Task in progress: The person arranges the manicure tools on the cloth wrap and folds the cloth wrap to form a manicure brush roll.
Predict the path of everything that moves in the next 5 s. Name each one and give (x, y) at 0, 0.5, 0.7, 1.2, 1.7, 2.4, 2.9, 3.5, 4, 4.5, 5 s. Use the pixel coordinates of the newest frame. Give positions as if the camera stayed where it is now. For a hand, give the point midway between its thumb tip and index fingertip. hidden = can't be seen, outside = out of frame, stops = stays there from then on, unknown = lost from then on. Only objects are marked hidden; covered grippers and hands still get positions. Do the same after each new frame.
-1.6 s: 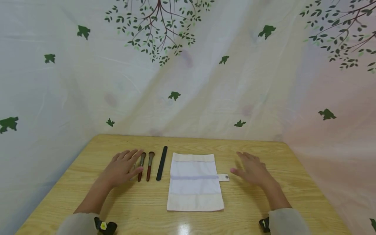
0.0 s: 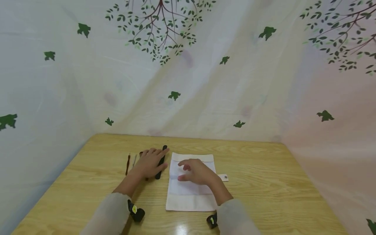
black nail file: (162, 162) (162, 162) (162, 162) (162, 162) (163, 159) (163, 163) (162, 164) (163, 164) (162, 159) (164, 157) (174, 154)
left hand: (169, 157) (168, 148) (168, 147) (168, 145) (168, 146) (168, 148) (169, 152) (166, 151) (164, 144) (167, 141) (176, 138)

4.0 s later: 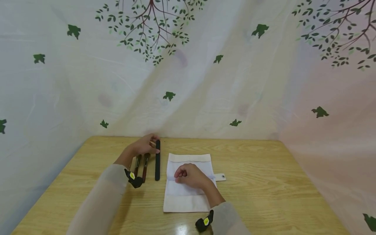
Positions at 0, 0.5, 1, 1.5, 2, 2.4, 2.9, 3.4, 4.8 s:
black nail file: (157, 160) (159, 158) (170, 155) (171, 156) (172, 159) (171, 163) (171, 165) (171, 170) (171, 176)
left hand: (160, 145) (162, 142) (172, 138) (173, 139) (174, 143) (174, 146) (173, 150) (173, 152) (174, 155)

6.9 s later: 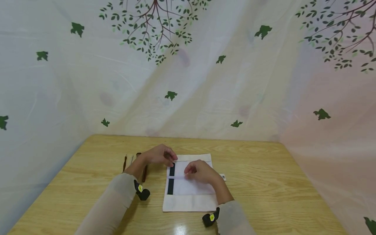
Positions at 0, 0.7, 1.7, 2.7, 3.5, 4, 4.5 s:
brush with red-brown handle: (145, 168) (145, 168) (145, 168) (146, 167) (151, 168) (154, 164) (160, 156)
left hand: (175, 163) (172, 154) (150, 150) (149, 159) (156, 161) (159, 159) (164, 151)

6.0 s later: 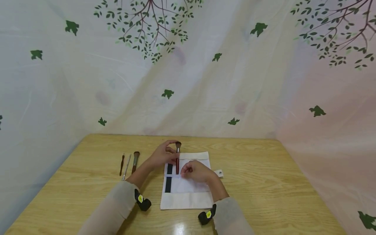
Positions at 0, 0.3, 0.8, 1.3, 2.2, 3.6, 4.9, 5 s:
brush with red-brown handle: (177, 158) (177, 159) (177, 160) (177, 162) (178, 170) (178, 177) stops
left hand: (179, 148) (179, 149) (178, 150) (179, 152) (180, 157) (179, 164) stops
right hand: (183, 175) (183, 175) (183, 175) (183, 175) (183, 175) (182, 175) (191, 176) (191, 176)

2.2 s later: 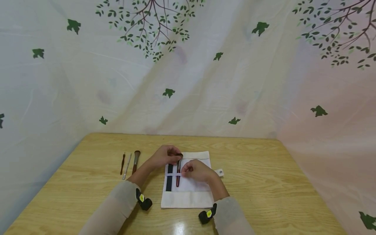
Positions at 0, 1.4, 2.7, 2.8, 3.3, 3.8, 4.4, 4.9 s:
left hand: (181, 156) (179, 163) (180, 164) (180, 164) (180, 164) (176, 158) (154, 149) (140, 155)
right hand: (183, 174) (183, 174) (191, 175) stops

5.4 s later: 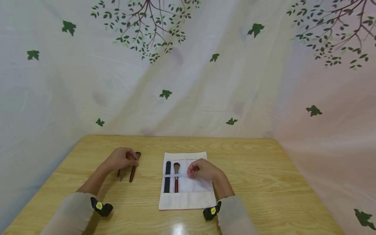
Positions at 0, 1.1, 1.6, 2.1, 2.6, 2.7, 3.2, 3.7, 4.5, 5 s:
brush with red-brown handle: (135, 166) (142, 163) (160, 151) (177, 149) (184, 157) (184, 157) (185, 162) (185, 164) (186, 169) (186, 171)
left hand: (138, 161) (148, 157) (162, 146) (178, 146) (183, 148) (183, 148) (187, 151) (188, 153) (189, 160) (188, 159)

